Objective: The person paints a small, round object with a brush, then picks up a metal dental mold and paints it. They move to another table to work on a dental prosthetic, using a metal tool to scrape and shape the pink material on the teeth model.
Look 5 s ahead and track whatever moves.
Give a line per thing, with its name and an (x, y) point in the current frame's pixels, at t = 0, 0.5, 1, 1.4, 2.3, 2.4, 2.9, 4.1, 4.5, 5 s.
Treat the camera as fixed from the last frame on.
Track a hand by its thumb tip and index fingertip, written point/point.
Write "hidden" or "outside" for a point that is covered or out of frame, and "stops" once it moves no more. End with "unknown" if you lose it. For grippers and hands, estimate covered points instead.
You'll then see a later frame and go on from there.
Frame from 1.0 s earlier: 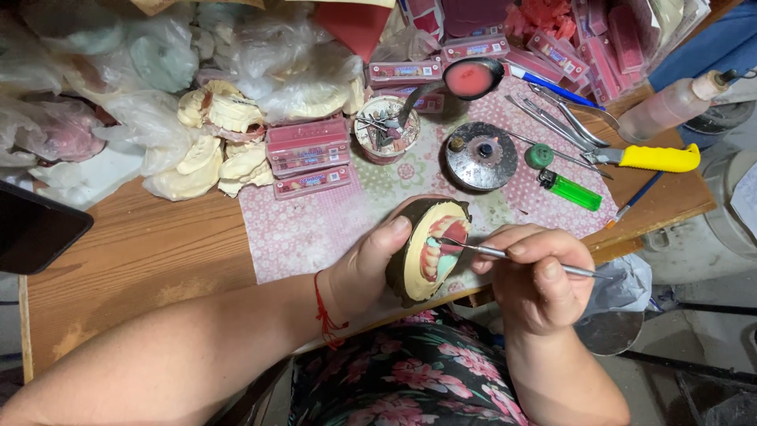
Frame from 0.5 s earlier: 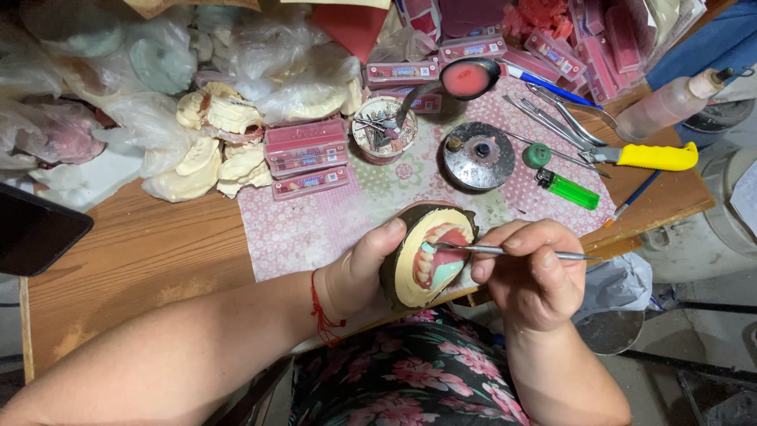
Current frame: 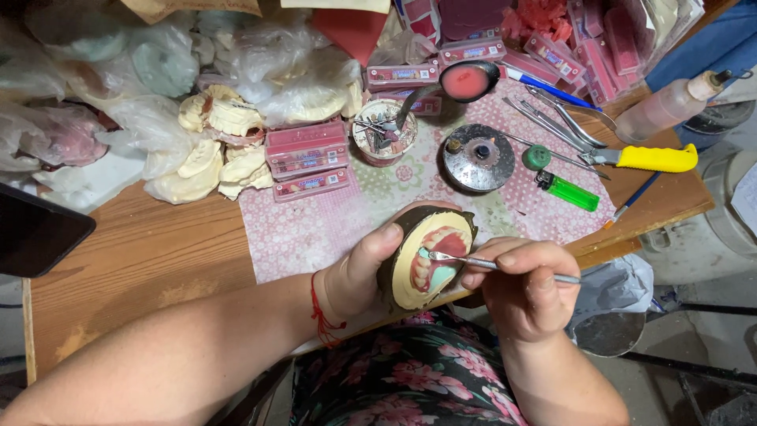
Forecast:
metal wax carving tool: (511, 269) (511, 285) (520, 299) (549, 288) (572, 289) (562, 317) (538, 347) (560, 297) (544, 282) (513, 279)
left hand: (400, 246)/(455, 225) (402, 236)/(451, 213) (410, 240)/(451, 212) (414, 240)/(449, 205) (430, 255)/(441, 203) (432, 255)/(441, 203) (433, 261)/(441, 204) (427, 260)/(444, 209) (425, 260)/(444, 211) (411, 244)/(444, 212)
right hand: (547, 275)/(506, 268) (544, 297)/(502, 283) (548, 311)/(508, 291) (584, 296)/(530, 276) (577, 292)/(539, 275) (556, 320)/(521, 299) (530, 335)/(499, 316) (575, 301)/(541, 289) (564, 283)/(532, 279) (549, 286)/(512, 278)

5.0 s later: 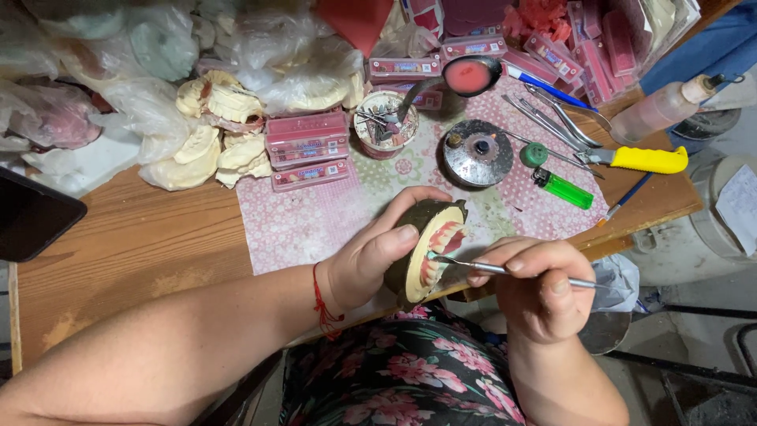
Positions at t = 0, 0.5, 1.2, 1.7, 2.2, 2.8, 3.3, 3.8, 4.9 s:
round metal dental flask with denture model: (429, 253) (429, 259) (428, 263) (425, 260) (407, 252) (405, 261) (546, 270) (597, 265) outside
metal wax carving tool: (516, 271) (510, 263) (507, 264) (599, 247) (525, 201) (561, 212) hidden hidden hidden
thin blue paintbrush: (626, 198) (626, 198) (626, 198) (626, 198) (626, 198) (626, 198) (612, 221) outside outside
left hand: (416, 235)/(447, 205) (410, 225)/(450, 213) (408, 224)/(451, 218) (397, 218)/(443, 212) (378, 210)/(425, 198) (376, 224)/(427, 213) (528, 220)/(550, 221) (630, 258)/(620, 265) outside
right hand: (552, 278)/(515, 271) (540, 265)/(508, 261) (540, 271)/(503, 260) (604, 260)/(583, 237) (519, 205)/(515, 194) (558, 283)/(558, 282) (630, 201)/(635, 209) outside outside

